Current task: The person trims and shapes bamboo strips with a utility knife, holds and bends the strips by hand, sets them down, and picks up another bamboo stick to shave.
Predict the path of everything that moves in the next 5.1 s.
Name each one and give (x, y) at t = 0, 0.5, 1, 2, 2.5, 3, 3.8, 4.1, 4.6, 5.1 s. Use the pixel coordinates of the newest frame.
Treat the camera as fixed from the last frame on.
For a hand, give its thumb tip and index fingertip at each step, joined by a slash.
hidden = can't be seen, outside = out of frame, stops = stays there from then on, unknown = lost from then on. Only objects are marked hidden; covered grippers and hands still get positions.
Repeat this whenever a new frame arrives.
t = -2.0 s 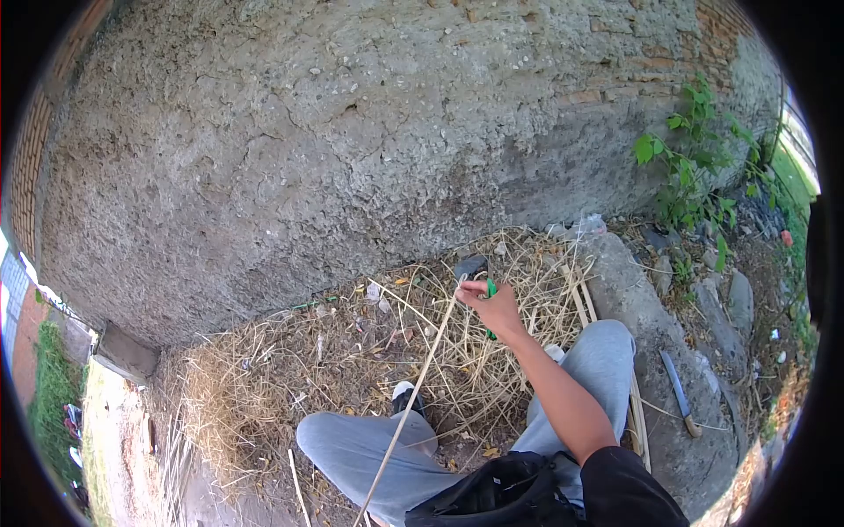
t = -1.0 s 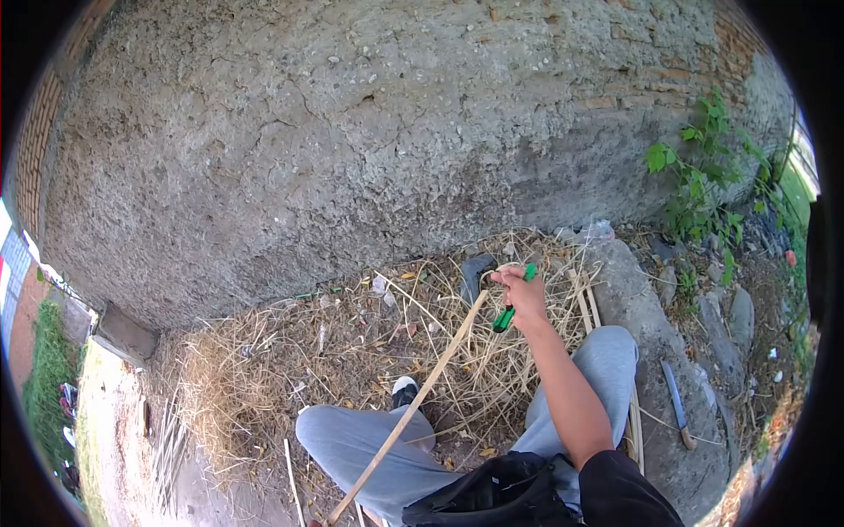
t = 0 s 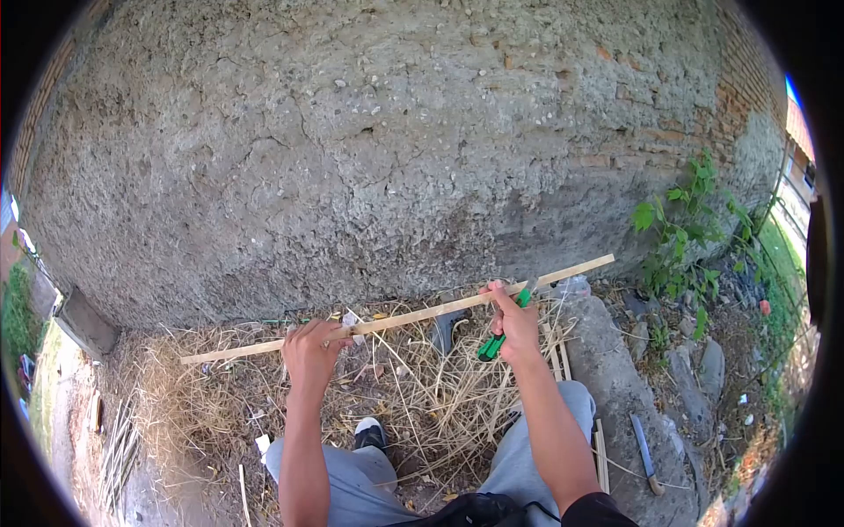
long flat bamboo strip: (365, 328) (366, 332) (434, 299) (443, 309) (416, 308) (418, 309) (394, 298) (349, 328) (291, 296) (353, 370)
green utility knife: (505, 328) (496, 345) (531, 325) (532, 330) (523, 329) (524, 327) (504, 343) (461, 373) (473, 367) (449, 357)
left hand: (348, 343)/(337, 332) (356, 341)/(343, 329) (306, 321)/(264, 317) (289, 326)/(295, 324) (264, 335)/(272, 328) (264, 337)/(275, 328) (314, 326)/(309, 307) (385, 332)/(382, 310) (292, 318)/(288, 309) (353, 379)/(364, 399)
right hand: (497, 284)/(490, 289) (492, 297)/(488, 307) (545, 282)/(534, 288) (559, 284)/(544, 287) (531, 280)/(521, 282) (531, 281)/(521, 282) (509, 295)/(505, 306) (460, 325)/(456, 336) (446, 339)/(442, 348) (435, 358)/(448, 364)

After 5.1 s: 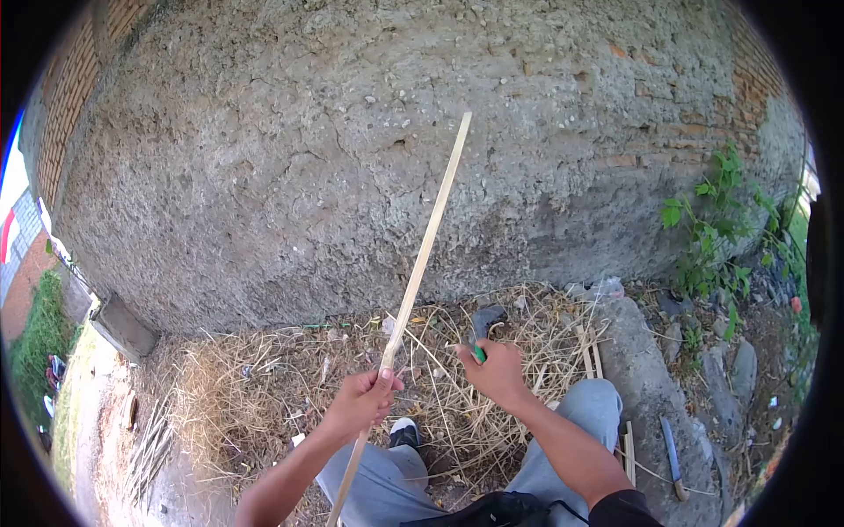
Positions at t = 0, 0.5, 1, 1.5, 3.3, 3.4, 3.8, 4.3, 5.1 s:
long flat bamboo strip: (388, 362) (433, 383) (435, 393) (436, 392) hidden outside (323, 426) (394, 329) (386, 338)
green utility knife: (479, 353) (468, 383) (468, 386) (471, 376) hidden (552, 378) (526, 348) (554, 312) (552, 318)
left hand: (388, 371)/(397, 390) (422, 398)/(428, 418) (424, 408)/(428, 435) (428, 405)/(429, 431) unknown
right hand: (466, 354)/(478, 360) (456, 382)/(459, 385) (461, 383)/(463, 381) (464, 373)/(469, 374) unknown

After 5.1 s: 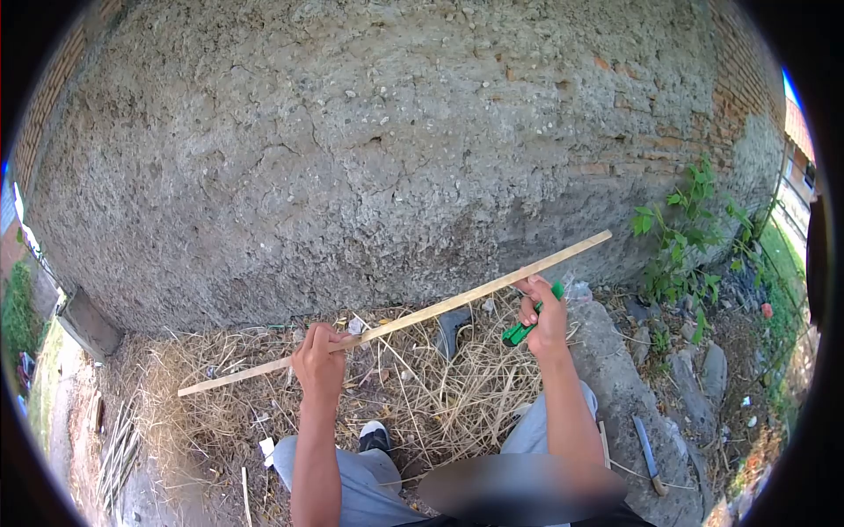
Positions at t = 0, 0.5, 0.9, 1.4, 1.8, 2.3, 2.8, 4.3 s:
long flat bamboo strip: (361, 339) (370, 333) (365, 332) (365, 329) (363, 330) (359, 332) (358, 331) (378, 373)
green utility knife: (530, 319) (529, 319) (525, 319) (524, 320) (524, 321) (521, 322) (519, 322) (484, 313)
left hand: (340, 335)/(332, 341) (350, 340)/(340, 330) (341, 340)/(336, 334) (341, 340)/(337, 334) (340, 337)/(335, 333) (333, 340)/(330, 333) (331, 339)/(331, 333) (382, 385)/(380, 400)
right hand: (535, 277)/(526, 276) (533, 278)/(528, 276) (531, 280)/(526, 278) (532, 278)/(525, 277) (533, 279)/(525, 278) (528, 283)/(521, 279) (527, 282)/(520, 274) (479, 320)/(478, 318)

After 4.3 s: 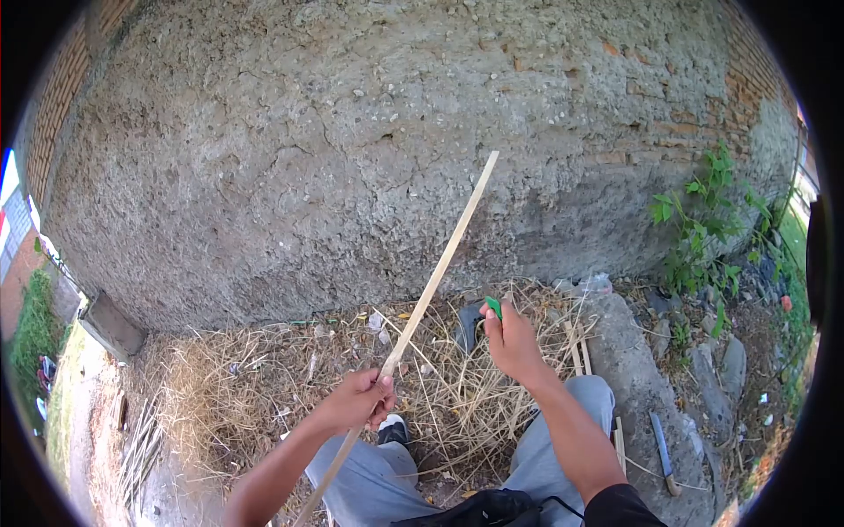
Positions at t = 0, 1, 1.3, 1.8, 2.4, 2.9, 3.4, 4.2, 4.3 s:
long flat bamboo strip: (389, 368) (417, 365) (415, 373) (408, 376) (407, 427) (353, 496) (300, 510) (393, 403) (400, 400)
green utility knife: (494, 308) (443, 366) (438, 375) (427, 375) (473, 338) (479, 342) (543, 361) (424, 405) (427, 400)
left hand: (392, 379)/(390, 394) (408, 374)/(418, 394) (408, 377)/(419, 399) (403, 385)/(405, 401) (396, 434)/(395, 453) (340, 507)/(341, 515) (292, 522)/outside (380, 415)/(393, 439) (389, 409)/(398, 437)
right hand: (490, 315)/(488, 313) (441, 372)/(442, 360) (436, 381)/(441, 378) (430, 383)/(435, 380) (470, 343)/(472, 338) (478, 346)/(482, 345) (512, 354)/(514, 355) (421, 412)/(427, 405) (425, 408)/(430, 400)

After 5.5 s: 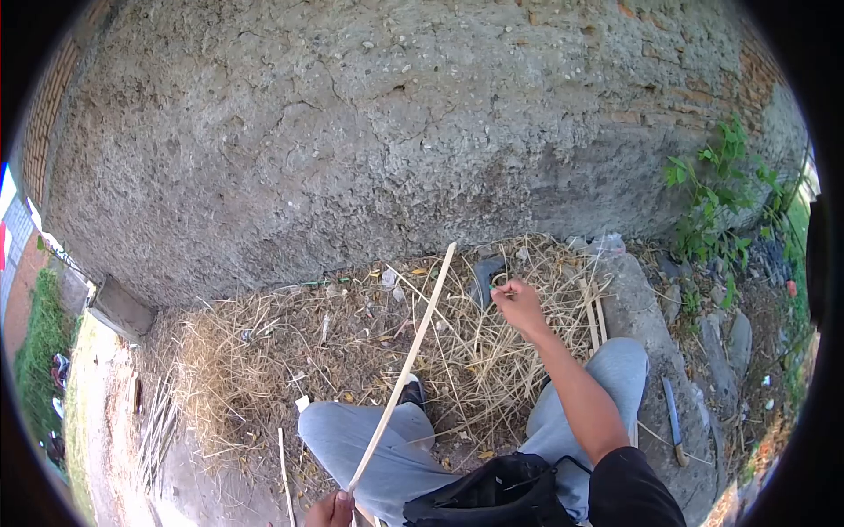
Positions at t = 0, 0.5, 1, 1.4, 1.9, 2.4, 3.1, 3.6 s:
long flat bamboo strip: (353, 484) (415, 352) (440, 356) (428, 369) (432, 396) (398, 413) (435, 356) (427, 373)
green utility knife: (508, 294) (465, 345) (462, 346) (453, 351) (473, 322) (535, 303) (461, 351) (466, 342)
left hand: (346, 496)/(349, 507) (420, 367)/(421, 375) (436, 376)/(432, 386) (428, 388)/(424, 400) (436, 415)/(429, 427) (396, 430)/(396, 442) (433, 375)/(425, 383) (426, 396)/(415, 401)
right hand: (494, 292)/(497, 295) (453, 346)/(462, 341) (461, 354)/(466, 348) (453, 360)/(453, 349) (476, 324)/(479, 320) (534, 308)/(543, 308) (460, 359)/(465, 354) (459, 350)/(461, 343)

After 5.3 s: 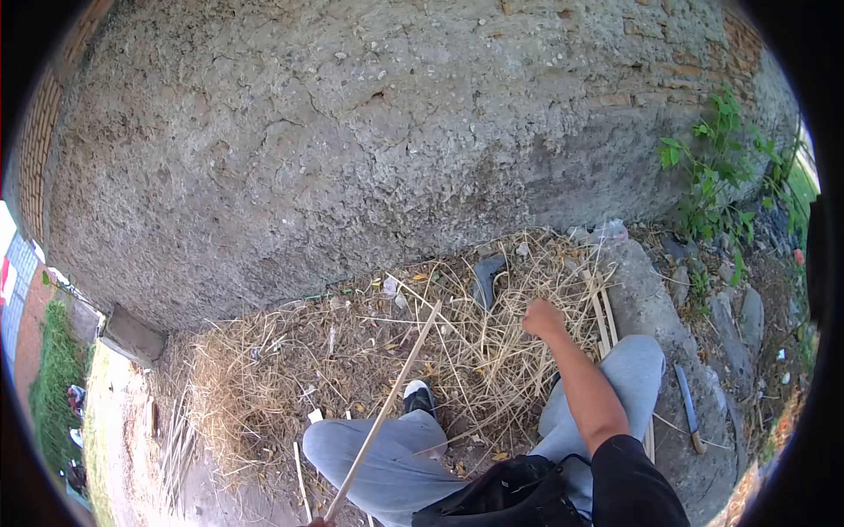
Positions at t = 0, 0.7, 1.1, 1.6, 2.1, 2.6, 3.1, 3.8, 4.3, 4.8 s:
long flat bamboo strip: (332, 509) (395, 340) (418, 300) (429, 299) (417, 298) (270, 386) (336, 520) outside stops
green utility knife: hidden (596, 260) (612, 249) (609, 256) (602, 257) (681, 321) (668, 419) (643, 491) (640, 479) hidden
left hand: (329, 524)/(331, 525) (380, 361)/(376, 354) (410, 311)/(403, 301) (407, 310)/(402, 305) (395, 307)/(389, 305) (259, 414)/(256, 413) outside outside outside outside
right hand: (520, 321)/(530, 318) (625, 214)/(593, 208) (650, 218)/(619, 206) (638, 208)/(621, 220) (625, 209)/(608, 222) (676, 291)/(671, 293) (662, 448)/(662, 450) (637, 496)/(645, 492) (635, 484)/(640, 478) (626, 472)/(629, 473)

